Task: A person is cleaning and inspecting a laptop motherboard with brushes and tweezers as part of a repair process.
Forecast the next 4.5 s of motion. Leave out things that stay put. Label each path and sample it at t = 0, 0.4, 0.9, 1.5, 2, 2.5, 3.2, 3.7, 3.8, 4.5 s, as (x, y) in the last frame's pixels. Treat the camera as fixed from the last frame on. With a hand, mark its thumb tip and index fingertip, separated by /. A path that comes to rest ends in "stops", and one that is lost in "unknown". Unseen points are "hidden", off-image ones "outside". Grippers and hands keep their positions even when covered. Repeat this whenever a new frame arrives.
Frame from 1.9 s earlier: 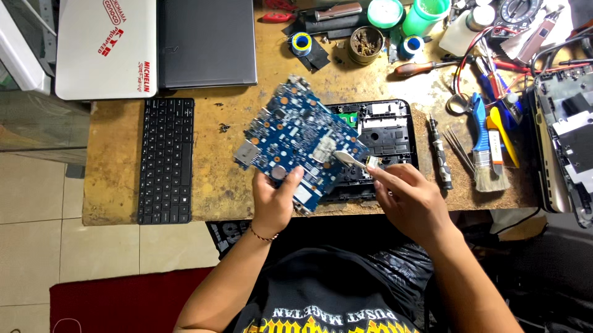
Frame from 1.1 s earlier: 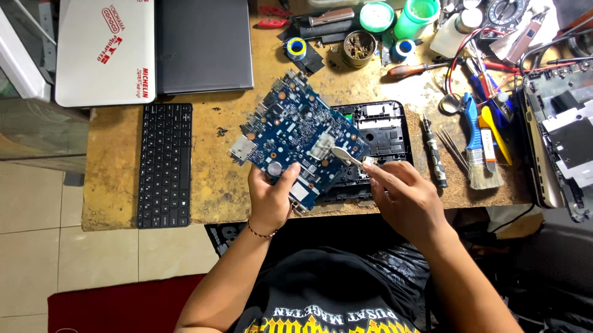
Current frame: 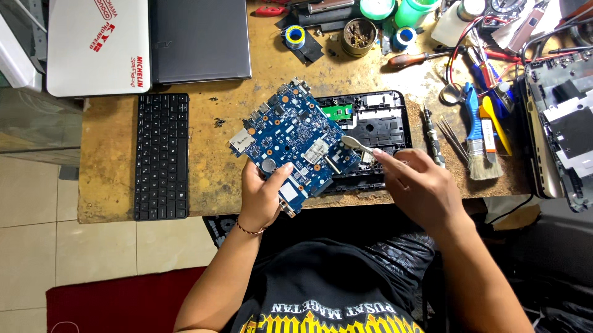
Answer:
blue laptop motherboard: (295, 145) (298, 150) (307, 163) (306, 164) (312, 171) (313, 173) (318, 176) (313, 175) (311, 173) (316, 178)
white toothbrush: (378, 154) (369, 173) (370, 178) (372, 171) (383, 160) (370, 176) (364, 171) (371, 165) (361, 175) (365, 158)
left hand: (287, 169)/(277, 150) (281, 174)/(277, 162) (284, 178)/(280, 172) (290, 174)/(287, 151) (289, 181)/(286, 157) (294, 180)/(294, 156) (299, 185)/(300, 161) (287, 187)/(288, 166) (283, 189)/(283, 167) (296, 192)/(297, 170)
right hand: (386, 173)/(373, 158) (389, 181)/(371, 168) (393, 188)/(372, 176) (392, 183)/(372, 171) (399, 183)/(382, 171) (394, 183)/(372, 168) (387, 181)/(368, 169) (390, 181)/(370, 167) (387, 182)/(367, 169) (387, 171)/(370, 158)

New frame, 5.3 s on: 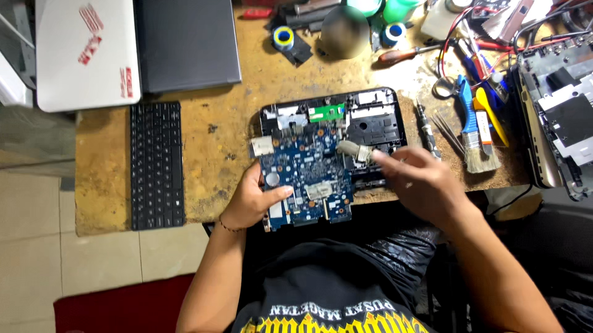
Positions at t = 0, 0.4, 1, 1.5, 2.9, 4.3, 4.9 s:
blue laptop motherboard: (304, 176) (310, 173) (310, 172) (290, 143) (290, 141) (299, 138) (301, 142)
white toothbrush: (374, 156) (350, 178) (362, 162) (375, 154) (349, 168) (338, 152) (331, 153)
left hand: (285, 188)/(283, 162) (291, 188)/(290, 167) (292, 188)/(289, 163) (279, 171)/(266, 151) (287, 164)/(268, 149) (287, 176)/(284, 164) (291, 177)/(294, 181)
right hand: (386, 180)/(366, 166) (378, 182)/(357, 172) (384, 178)/(361, 167) (381, 170)/(369, 155) (355, 186)/(344, 176) (349, 170)/(335, 154) (348, 165)/(334, 147)

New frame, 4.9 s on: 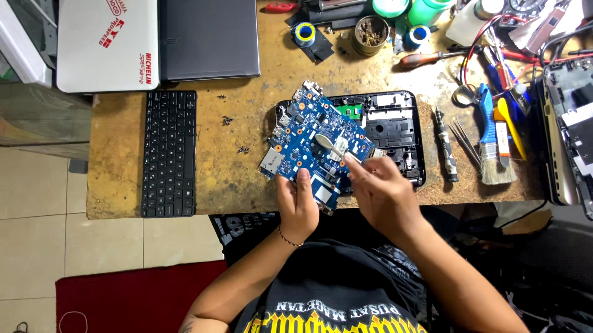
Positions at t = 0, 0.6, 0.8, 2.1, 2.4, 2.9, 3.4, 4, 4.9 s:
blue laptop motherboard: (315, 143) (313, 143) (313, 143) (305, 140) (304, 140) (304, 131) (310, 132) (306, 129) (322, 142)
white toothbrush: (347, 157) (367, 140) (360, 154) (377, 164) (383, 153) (344, 188) (339, 195) (342, 196) (356, 151)
left hand: (303, 178)/(305, 182) (302, 179)/(303, 176) (299, 177)/(299, 173) (285, 172)/(283, 165) (285, 167)/(287, 173) (290, 162)/(292, 169) (287, 165)/(287, 163) (284, 163)/(279, 154) (304, 171)/(304, 186)
right hand: (363, 170)/(350, 151) (367, 165)/(356, 150) (369, 163)/(358, 147) (387, 179)/(376, 165) (392, 171)/(381, 159) (364, 192)/(353, 186) (360, 200)/(343, 191) (358, 204)/(341, 194) (367, 172)/(349, 159)

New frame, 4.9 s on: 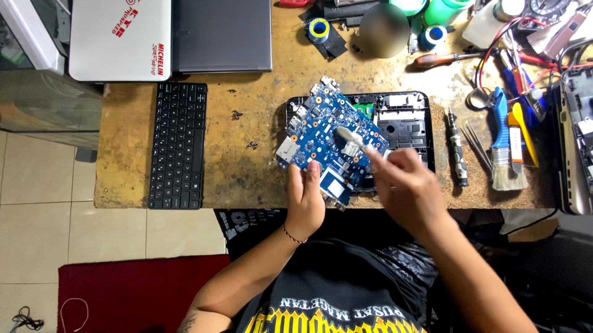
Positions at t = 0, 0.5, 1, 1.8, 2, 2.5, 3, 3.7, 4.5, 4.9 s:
blue laptop motherboard: (332, 140) (342, 147) (347, 150) (342, 163) (339, 173) (332, 169) (293, 133) (353, 82) (349, 94) (351, 95)
white toothbrush: (367, 150) (372, 146) (361, 150) (391, 139) (397, 135) (410, 139) (493, 122) (478, 109) stops
metal tweezers: (476, 148) (476, 148) (476, 148) (476, 148) (476, 148) (476, 148) (472, 146) (467, 144) (470, 107) (412, 114)
left hand: (313, 168)/(312, 183) (324, 172)/(322, 187) (328, 174)/(328, 185) (311, 166)/(315, 169) (307, 169)/(308, 183) (303, 160)/(305, 170) (272, 154)/(265, 137) (332, 87)/(330, 69) (329, 94)/(334, 76) (327, 94)/(332, 83)
right hand: (376, 171)/(360, 158) (380, 167)/(362, 155) (383, 162)/(366, 151) (406, 158)/(388, 146) (412, 156)/(395, 142) (418, 163)/(402, 151) (480, 138)/(487, 120) (472, 152)/(481, 152) (449, 94)/(446, 90) (386, 108)/(394, 104)

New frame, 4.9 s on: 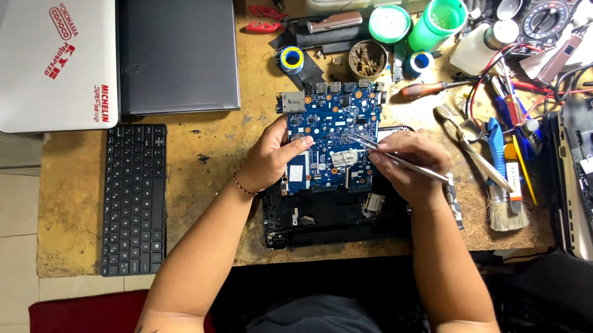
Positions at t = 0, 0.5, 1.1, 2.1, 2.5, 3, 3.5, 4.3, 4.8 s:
metal tweezers: (400, 159) (391, 164) (392, 165) (392, 165) (394, 166) (390, 166) (397, 165) (391, 164) (390, 166)
right hand: (370, 153)/(379, 149) (360, 155)/(372, 156) (361, 154)/(371, 157) (362, 155)/(373, 158) (365, 155)/(376, 159) (362, 154)/(372, 158) stops

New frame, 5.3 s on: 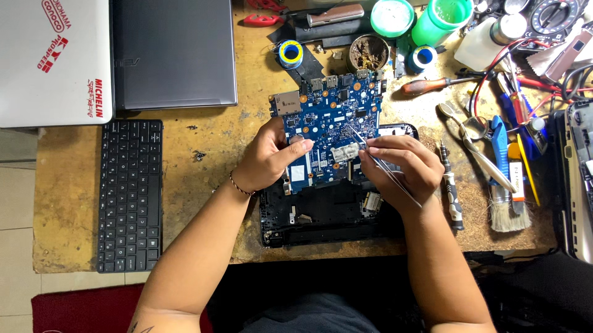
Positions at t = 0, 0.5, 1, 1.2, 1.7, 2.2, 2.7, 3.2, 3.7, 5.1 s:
blue laptop motherboard: (330, 130) (327, 129) (323, 129) (322, 129) (320, 129) (323, 131) (328, 131) (327, 130) (332, 135) (307, 107)
metal tweezers: (385, 167) (453, 171) (492, 174) (493, 178) (489, 204) stops
blue-handled paintbrush: (501, 173) (501, 173) (501, 173) (501, 173) (520, 168) outside outside (436, 190) (402, 189) (408, 244)
left hand: (301, 139)/(302, 131) (307, 136)/(309, 112) (303, 135)/(302, 117) (301, 136)/(302, 119) (298, 136)/(299, 118) (302, 139)/(301, 123) (308, 136)/(309, 114) (301, 138)/(298, 130) (312, 143)/(281, 151) (290, 127)/(273, 144)
right hand: (360, 147)/(367, 155) (494, 163)/(492, 154) (475, 184)/(482, 178) (472, 187)/(487, 182) (495, 156)/(507, 149) (578, 148)/outside outside (426, 180)/(439, 185) (408, 187)/(409, 186) (386, 221)/(395, 228)

